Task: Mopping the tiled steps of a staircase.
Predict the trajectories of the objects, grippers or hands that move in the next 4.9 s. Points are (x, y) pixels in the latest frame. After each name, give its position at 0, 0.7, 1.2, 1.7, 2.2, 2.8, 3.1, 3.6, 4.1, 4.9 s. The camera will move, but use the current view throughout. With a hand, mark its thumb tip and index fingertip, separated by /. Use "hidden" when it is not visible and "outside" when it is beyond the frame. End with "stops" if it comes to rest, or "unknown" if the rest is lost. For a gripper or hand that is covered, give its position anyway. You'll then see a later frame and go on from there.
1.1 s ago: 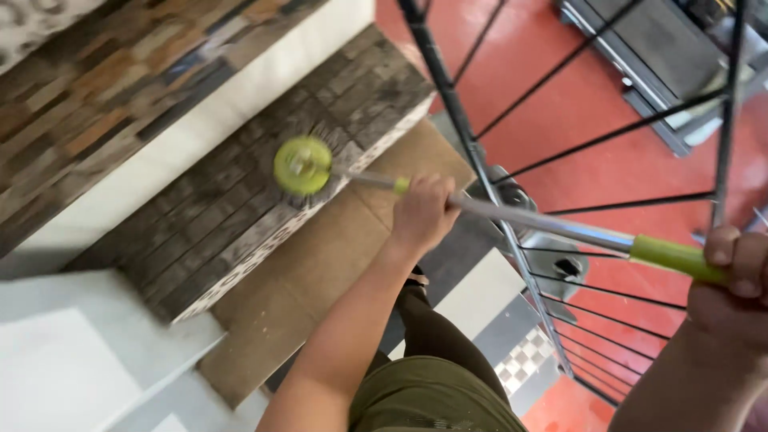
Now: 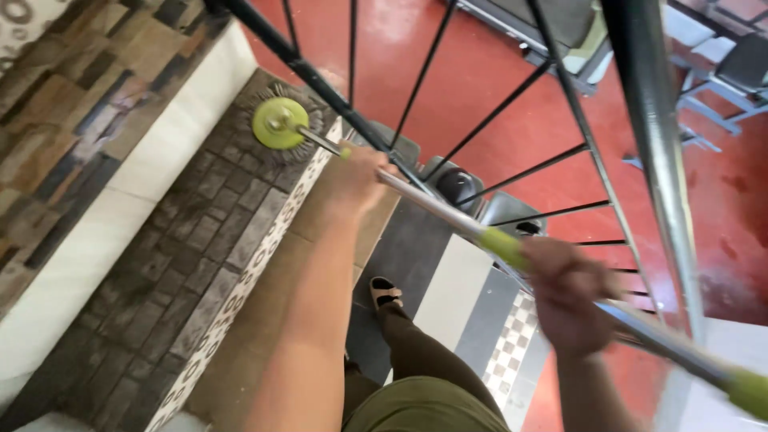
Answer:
green spin mop with metal handle: (438, 206) (333, 291) (289, 292) (462, 220) (553, 223) (522, 231) (495, 229) (341, 323) (404, 257) (413, 237)
left hand: (384, 169)/(383, 173) (290, 305)/(279, 304) (242, 315)/(234, 326) (395, 210)/(393, 208) (477, 207)/(472, 207) (480, 234)/(469, 232) (460, 236)/(448, 241) (342, 332)/(331, 338) (389, 254)/(387, 262) (407, 252)/(400, 258)
right hand: (587, 282)/(579, 295) (444, 256)/(466, 282) (349, 231)/(371, 260) (678, 223)/(676, 260) outside (722, 228)/(684, 252) (671, 185)/(652, 225) (399, 256)/(405, 292) (512, 197)/(516, 226) (502, 149)/(516, 178)

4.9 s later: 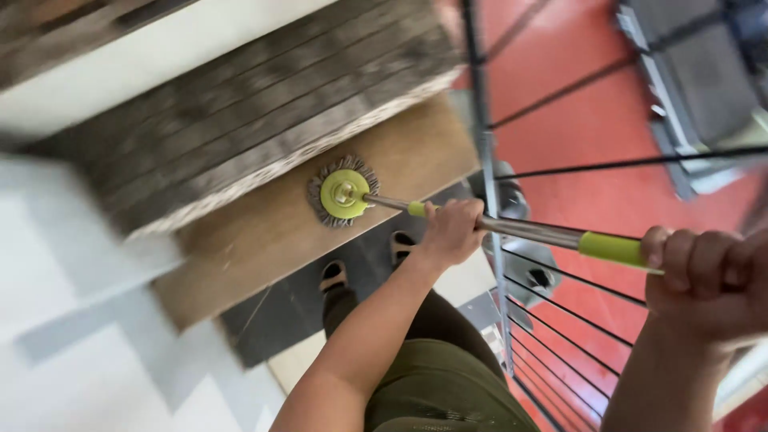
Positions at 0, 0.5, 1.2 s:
green spin mop with metal handle: (528, 230) (261, 312) (303, 297)
left hand: (481, 229)/(472, 229) (261, 308)/(259, 310) (303, 300)/(301, 289)
right hand: (755, 250)/(734, 280) (318, 282)/(330, 310) (361, 273)/(360, 308)

